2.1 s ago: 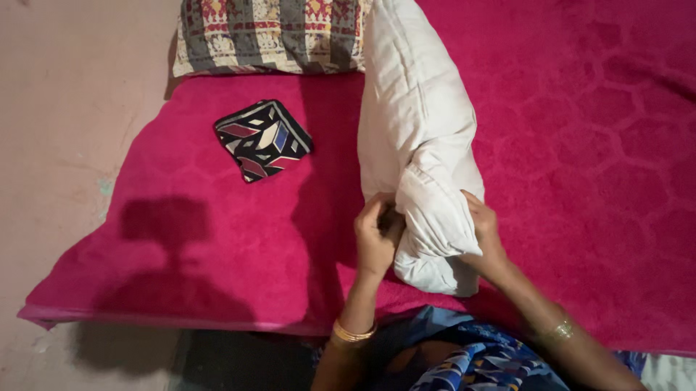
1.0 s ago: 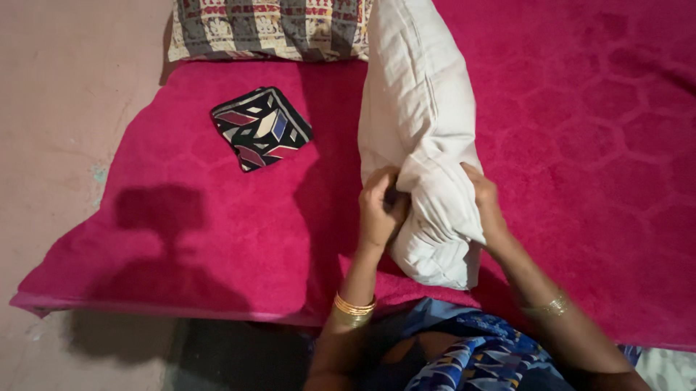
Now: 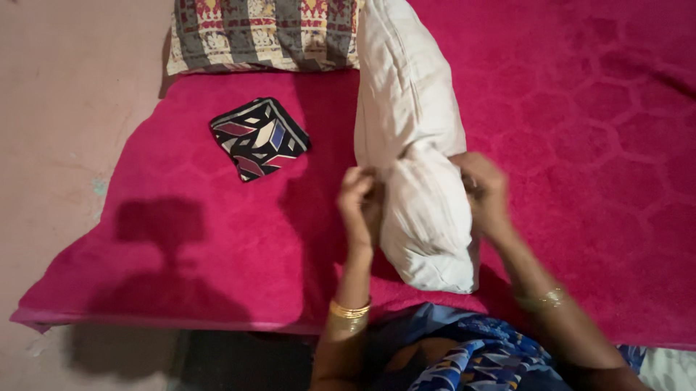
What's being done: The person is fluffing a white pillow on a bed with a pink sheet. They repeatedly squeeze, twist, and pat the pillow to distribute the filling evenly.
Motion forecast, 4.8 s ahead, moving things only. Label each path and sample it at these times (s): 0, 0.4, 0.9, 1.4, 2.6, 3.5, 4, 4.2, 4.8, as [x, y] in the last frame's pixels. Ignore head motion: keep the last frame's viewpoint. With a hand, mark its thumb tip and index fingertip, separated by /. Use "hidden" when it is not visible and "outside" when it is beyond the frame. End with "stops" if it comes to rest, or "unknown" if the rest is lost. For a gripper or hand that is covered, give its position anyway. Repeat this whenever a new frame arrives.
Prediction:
left hand: [369, 185]/[368, 171] [371, 179]/[370, 166] [368, 182]/[374, 177] [401, 200]/[397, 181] [400, 199]/[395, 187] [401, 221]/[398, 201] [407, 215]/[402, 193] [377, 210]/[380, 189] [403, 210]/[401, 197]
right hand: [455, 176]/[457, 161] [460, 172]/[458, 161] [447, 185]/[452, 168] [432, 210]/[432, 187] [446, 196]/[447, 177] [451, 232]/[449, 194] [444, 226]/[444, 206] [461, 201]/[468, 187] [440, 218]/[440, 190]

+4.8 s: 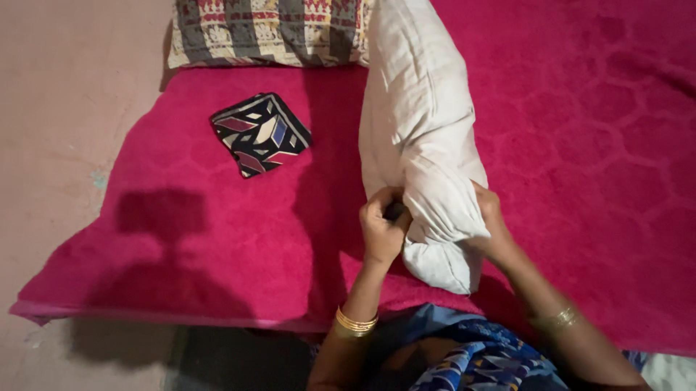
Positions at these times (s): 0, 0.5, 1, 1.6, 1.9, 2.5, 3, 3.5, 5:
left hand: [407, 209]/[404, 196] [409, 209]/[401, 186] [357, 194]/[359, 177] [407, 201]/[401, 173] [392, 189]/[386, 172] [409, 197]/[413, 179] [408, 191]/[408, 180] [399, 188]/[404, 179] [366, 178]/[365, 171]
right hand: [444, 217]/[444, 189] [455, 222]/[452, 189] [491, 197]/[491, 164] [467, 184]/[469, 170] [469, 183]/[475, 164] [443, 192]/[446, 187] [465, 185]/[465, 175] [457, 196]/[461, 184] [468, 185]/[469, 155]

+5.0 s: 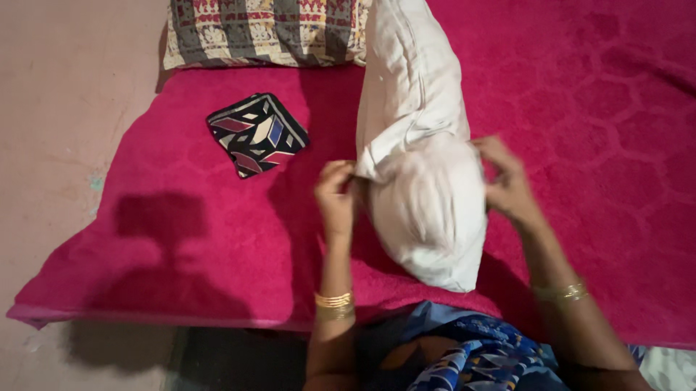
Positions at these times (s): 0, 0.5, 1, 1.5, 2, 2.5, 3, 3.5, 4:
white pillow: [420, 143] [418, 139] [431, 132] [441, 136] [440, 142] [439, 140] [440, 136] [441, 147] [431, 148]
left hand: [362, 176]/[360, 170] [394, 177]/[391, 157] [426, 162]/[423, 134] [436, 155]/[436, 129] [425, 169]/[419, 149] [428, 175]/[428, 162] [436, 178]/[430, 150] [397, 164]/[390, 139] [379, 148]/[371, 136]
right hand: [463, 182]/[463, 153] [446, 176]/[448, 160] [458, 150]/[465, 142] [463, 140]/[467, 131] [469, 164]/[468, 150] [461, 167]/[461, 153] [485, 156]/[477, 150] [533, 144]/[534, 121] [465, 162]/[468, 151]

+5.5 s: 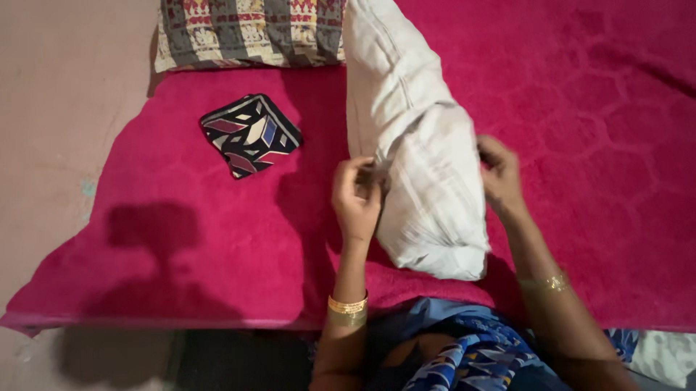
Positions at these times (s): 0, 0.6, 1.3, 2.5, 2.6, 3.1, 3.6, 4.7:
left hand: [385, 175]/[374, 163] [399, 201]/[396, 167] [398, 205]/[390, 177] [402, 204]/[401, 185] [379, 197]/[377, 181] [381, 207]/[381, 201] [382, 190]/[387, 178] [385, 191]/[374, 169]
right hand: [460, 162]/[465, 145] [436, 191]/[434, 173] [449, 199]/[455, 177] [459, 179]/[462, 174] [495, 158]/[498, 146] [471, 170]/[472, 154] [487, 156]/[496, 144] [474, 170]/[481, 154]

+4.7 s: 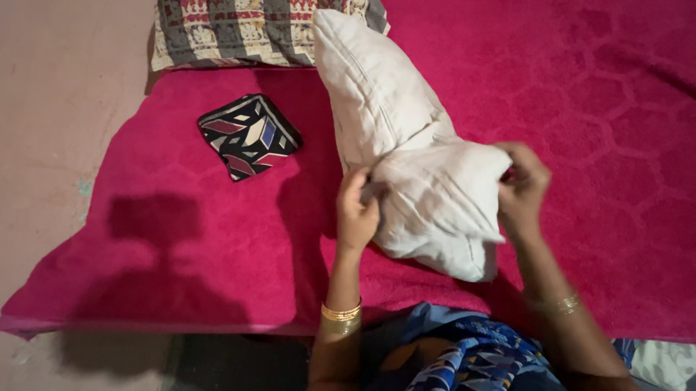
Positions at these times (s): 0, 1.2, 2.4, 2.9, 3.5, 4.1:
white pillow: [409, 152] [401, 163] [411, 154] [412, 158] [402, 160] [437, 163]
left hand: [387, 191]/[377, 168] [369, 196]/[369, 176] [415, 193]/[407, 168] [405, 205]/[396, 182] [367, 197]/[359, 182] [425, 166]/[407, 127]
right hand: [478, 171]/[485, 155] [445, 183]/[454, 167] [439, 191]/[445, 182] [460, 216]/[456, 180] [461, 258]/[475, 186] [457, 273]/[451, 259]

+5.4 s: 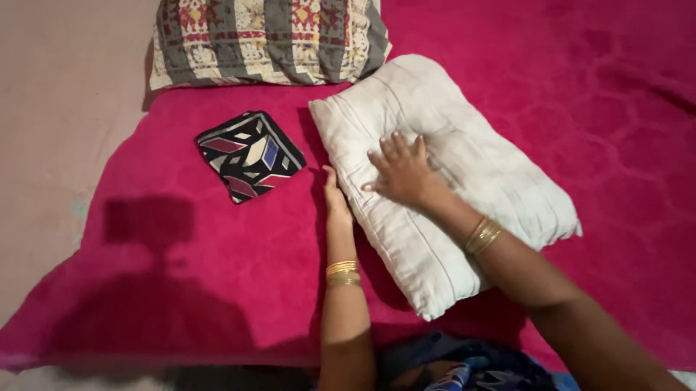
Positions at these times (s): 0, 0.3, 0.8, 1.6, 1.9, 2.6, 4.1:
white pillow: [440, 182] [452, 187] [450, 187] [433, 175] [404, 172] [429, 204] [430, 156]
left hand: [324, 168]/[346, 162] [345, 160]/[356, 157] [376, 169]/[371, 159] [339, 188]/[374, 179] [345, 214]/[374, 198] [404, 219]/[400, 174] [409, 160]/[408, 146]
right hand: [367, 185]/[369, 150] [387, 135]/[392, 106] [411, 197]/[408, 167] [445, 294]/[436, 244] [438, 268]/[432, 228] [428, 227]/[458, 131] [441, 190]/[448, 158]

